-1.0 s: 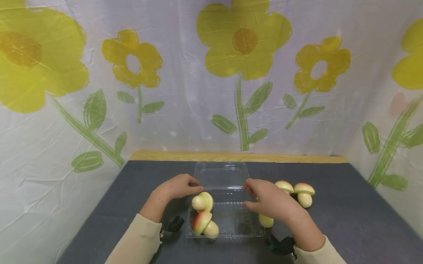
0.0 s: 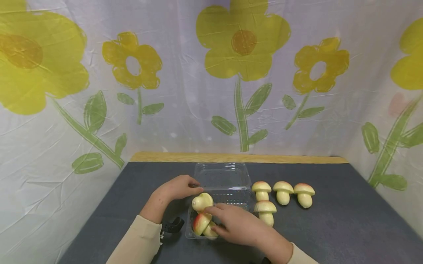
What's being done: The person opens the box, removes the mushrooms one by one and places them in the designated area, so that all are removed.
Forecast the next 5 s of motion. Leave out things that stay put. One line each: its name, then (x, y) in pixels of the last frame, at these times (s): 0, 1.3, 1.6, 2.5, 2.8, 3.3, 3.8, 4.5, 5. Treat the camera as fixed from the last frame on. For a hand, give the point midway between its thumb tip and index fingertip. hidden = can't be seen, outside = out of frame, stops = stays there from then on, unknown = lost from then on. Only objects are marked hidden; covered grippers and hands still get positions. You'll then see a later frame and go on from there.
red-capped toy mushroom: (204, 225) (215, 218) (222, 212) (248, 204) (260, 203) (275, 204) (285, 204) (286, 210) (285, 212)
right hand: (203, 220) (212, 216) (217, 208) (242, 202) (254, 203) (270, 203) (281, 200) (286, 209) (284, 211)

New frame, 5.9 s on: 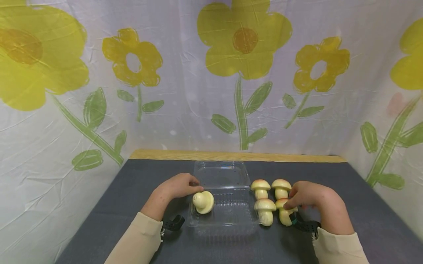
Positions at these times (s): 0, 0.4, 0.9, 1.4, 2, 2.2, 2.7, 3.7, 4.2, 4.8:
red-capped toy mushroom: (204, 202) (204, 202) (204, 202) (204, 202) (204, 202) (202, 205) (204, 214) (221, 214) (239, 201) (250, 198)
right hand: (282, 202) (274, 191) (244, 190) (221, 196) (199, 208) (198, 211) (202, 212) (217, 209) (233, 197) (247, 195)

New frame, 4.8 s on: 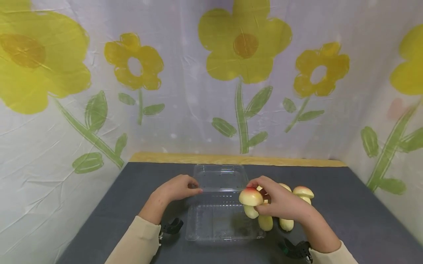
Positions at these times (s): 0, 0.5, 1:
red-capped toy mushroom: (251, 202) (281, 202) (309, 210)
right hand: (247, 199) (276, 197) (302, 205)

